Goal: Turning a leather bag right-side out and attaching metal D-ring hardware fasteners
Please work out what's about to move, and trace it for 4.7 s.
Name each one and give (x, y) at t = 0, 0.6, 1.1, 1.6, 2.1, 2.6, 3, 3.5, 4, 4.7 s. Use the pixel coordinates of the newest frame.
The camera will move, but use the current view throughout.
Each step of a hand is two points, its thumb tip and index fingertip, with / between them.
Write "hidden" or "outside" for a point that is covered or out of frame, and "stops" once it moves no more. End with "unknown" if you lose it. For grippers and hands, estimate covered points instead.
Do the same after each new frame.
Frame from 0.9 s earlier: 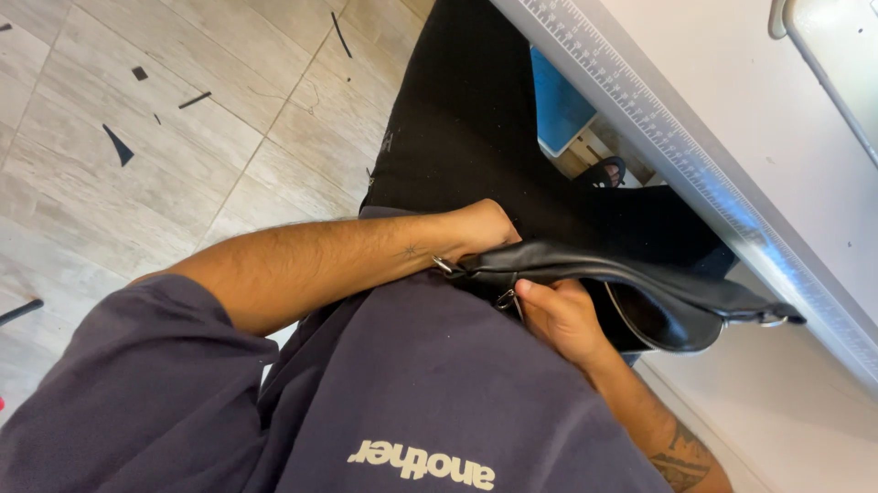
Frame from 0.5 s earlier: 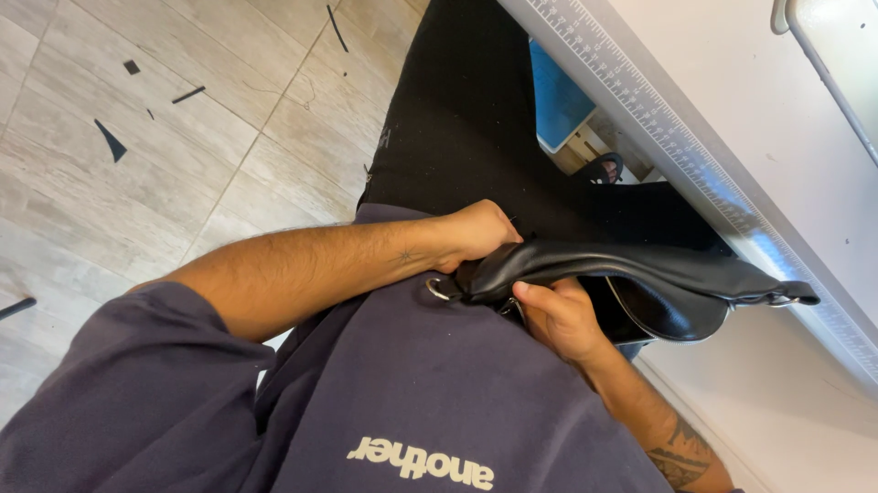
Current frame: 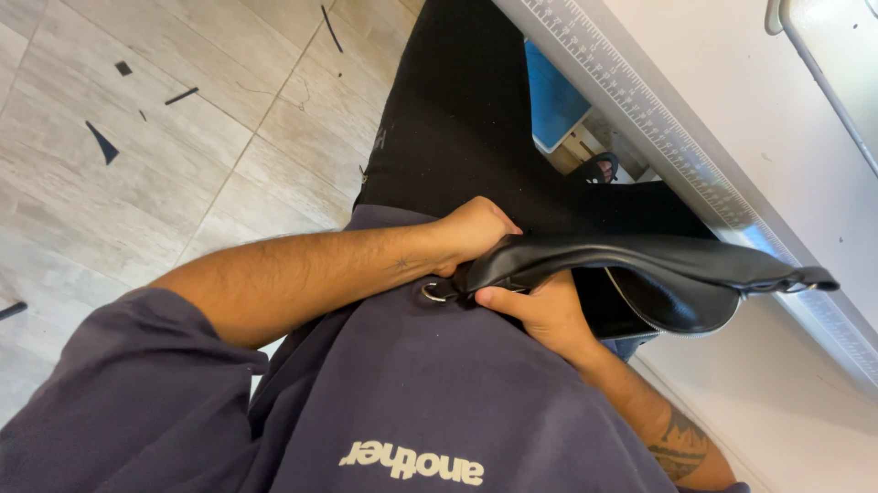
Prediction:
black leather bag with D-rings: (631, 270) (642, 268) (679, 276) (693, 268) (676, 273) (676, 261) (672, 252) (679, 254) (685, 249) (666, 270)
left hand: (521, 233)/(524, 239) (535, 296)/(567, 203) (638, 273)/(648, 239) (637, 258)/(626, 239) (606, 249)/(592, 254) (602, 238)/(601, 238) (591, 230)/(590, 230) (601, 250)/(593, 223) (665, 290)/(658, 220) (640, 234)/(621, 198)
right hand: (483, 293)/(495, 253) (577, 248)/(577, 217) (608, 254)/(613, 211) (595, 270)/(619, 249) (570, 311)/(578, 294) (589, 283)/(585, 260) (586, 270)/(579, 262) (595, 269)/(596, 243) (624, 280)/(624, 239) (589, 291)/(601, 240)

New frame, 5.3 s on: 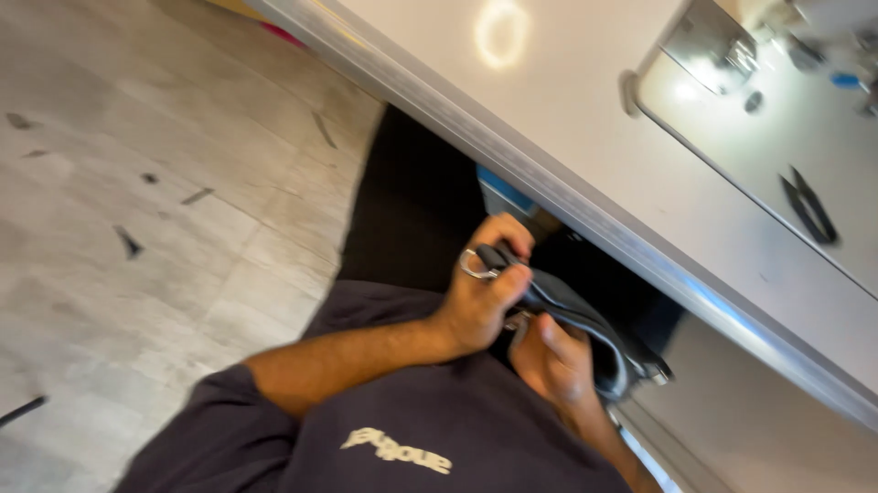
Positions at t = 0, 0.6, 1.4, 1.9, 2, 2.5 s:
black leather bag with D-rings: (565, 308) (552, 299) (502, 275) (519, 299) (516, 296) (540, 301)
left hand: (523, 266)/(521, 255) (499, 237)/(500, 246) (479, 268)/(451, 240) (484, 261)/(457, 268) (477, 258)/(452, 256) (487, 278)/(482, 249)
right hand: (545, 318)/(543, 271) (513, 300)/(523, 252) (522, 304)/(527, 300) (551, 272)/(546, 253) (561, 276)/(553, 260) (519, 364)/(561, 317)

